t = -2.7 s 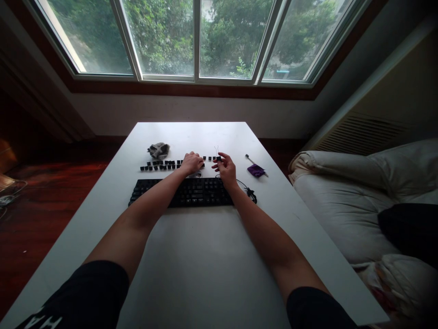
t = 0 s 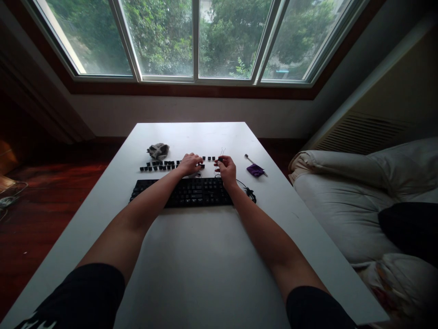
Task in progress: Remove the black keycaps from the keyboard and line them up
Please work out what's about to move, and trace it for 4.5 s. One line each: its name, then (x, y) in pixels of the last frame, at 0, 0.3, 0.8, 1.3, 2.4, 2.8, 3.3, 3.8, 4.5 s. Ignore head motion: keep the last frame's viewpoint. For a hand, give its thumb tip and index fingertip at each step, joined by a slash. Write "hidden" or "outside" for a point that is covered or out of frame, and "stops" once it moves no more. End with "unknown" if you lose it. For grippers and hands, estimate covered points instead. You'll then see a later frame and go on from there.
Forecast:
wire keycap puller: (220, 160) (218, 161) (210, 166) (208, 170) (212, 173) (212, 174) (213, 174) (212, 174) (216, 173)
black keycap: hidden hidden hidden hidden (205, 180) (206, 180) (206, 179) (205, 180) (204, 164)
left hand: (201, 167)/(203, 165) (200, 166)/(202, 165) (200, 165)/(202, 163) (200, 182)/(202, 179) (206, 182)/(208, 181) (207, 178)/(208, 182) (206, 180)/(208, 181) (206, 179)/(209, 180) (204, 167)/(208, 160)
right hand: (218, 162)/(219, 159) (215, 162)/(218, 160) (208, 171)/(209, 167) (208, 175)/(208, 171) (212, 174)/(215, 173) (211, 175)/(215, 173) (212, 173)/(216, 171) (211, 174)/(214, 172) (215, 173)/(218, 172)

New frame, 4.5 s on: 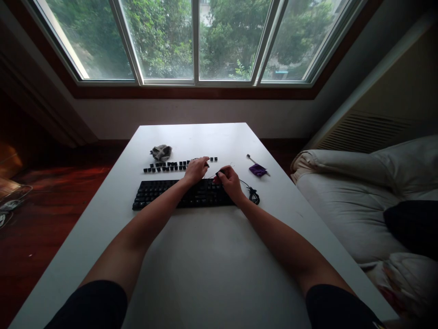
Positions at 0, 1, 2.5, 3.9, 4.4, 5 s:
left hand: (207, 168)/(211, 161) (210, 166)/(214, 161) (209, 185)/(213, 182) (215, 175)/(215, 176) (212, 174)/(215, 175) (209, 170)/(213, 170)
right hand: (218, 172)/(221, 172) (220, 171)/(222, 172) (214, 182)/(214, 181) (220, 170)/(222, 171) stops

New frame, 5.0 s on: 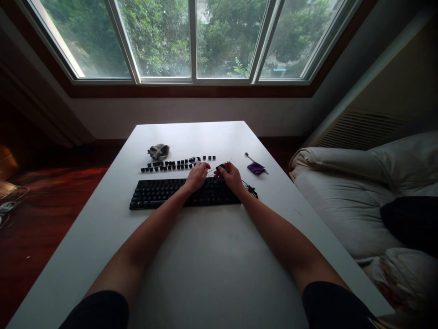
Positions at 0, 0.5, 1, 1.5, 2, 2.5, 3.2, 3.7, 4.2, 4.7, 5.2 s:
wire keycap puller: (220, 167) (222, 167) (223, 168) (221, 168) (220, 168) (217, 172) (220, 170) (223, 166) (224, 166) (231, 163) (238, 163)
black keycap: hidden hidden hidden hidden hidden hidden hidden (216, 173) (217, 172) (212, 161) (218, 159)
left hand: (207, 169)/(210, 169) (214, 164)/(216, 162) (212, 165)/(214, 164) (211, 165)/(214, 162) (211, 180)/(212, 179) (212, 183)/(214, 181) (215, 182)/(216, 181) (214, 176)/(218, 174) (216, 172)/(219, 175) (210, 165)/(214, 163) (217, 162)/(221, 159)
right hand: (219, 167)/(222, 169) (221, 167)/(223, 170) (222, 167)/(224, 170) (220, 168)/(222, 170) (219, 170)/(221, 172) (218, 175)/(218, 175) (220, 171)/(222, 173) (222, 168)/(224, 170) (223, 167)/(224, 169) (230, 162)/(231, 166) (238, 161)/(238, 165)

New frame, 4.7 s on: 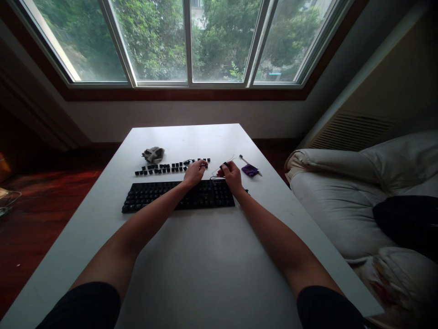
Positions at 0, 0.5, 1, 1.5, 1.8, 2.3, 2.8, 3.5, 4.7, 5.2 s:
wire keycap puller: (224, 165) (231, 165) (230, 166) (229, 165) (229, 166) (229, 166) (228, 166) (228, 165) (219, 168) (217, 173)
left hand: (204, 167)/(208, 166) (211, 164)/(215, 161) (213, 166)/(215, 163) (212, 168)/(215, 165) (212, 168)/(213, 165) (212, 167)/(212, 165) (212, 167)/(212, 165) (209, 168)/(209, 166) (212, 205)/(214, 179) (215, 202)/(214, 180)
right hand: (223, 164)/(224, 168) (230, 163)/(231, 167) (229, 164)/(229, 167) (229, 163)/(229, 168) (229, 164)/(229, 168) (228, 164)/(229, 168) (228, 164)/(228, 168) (227, 165)/(228, 168) (218, 171)/(219, 172) (215, 179)/(217, 179)

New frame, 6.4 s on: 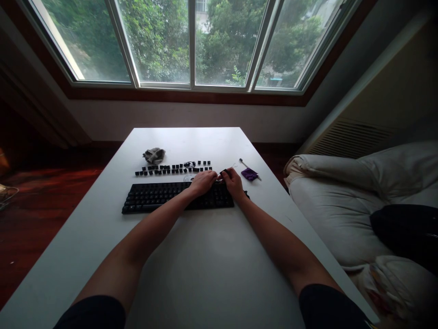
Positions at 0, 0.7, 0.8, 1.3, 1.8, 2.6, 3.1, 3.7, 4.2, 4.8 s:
black keycap: (218, 178) (218, 176) (219, 176) (213, 172) stops
left hand: (217, 178)/(217, 179) (218, 175)/(218, 177) (217, 174)/(219, 177) (214, 171)/(214, 173) (214, 168)/(216, 166) stops

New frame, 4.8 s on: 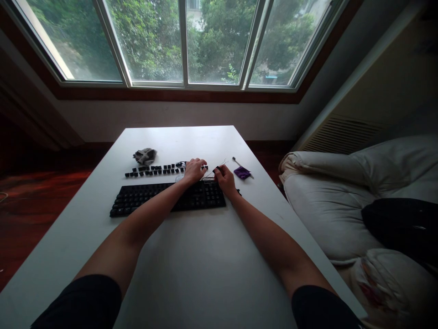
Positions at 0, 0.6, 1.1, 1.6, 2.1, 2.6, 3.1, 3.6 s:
wire keycap puller: (217, 169) (215, 172) (211, 178) (215, 174) (218, 171) (216, 171) stops
left hand: (206, 168)/(207, 166) (207, 188)/(209, 178) (210, 187)/(208, 183) (210, 185)/(211, 183) (212, 183)/(211, 182) (209, 180)/(211, 179) stops
right hand: (216, 169)/(217, 173) (214, 172)/(215, 175) (209, 183)/(212, 184) (214, 174)/(215, 178) (216, 171)/(217, 176) (215, 172)/(215, 175) stops

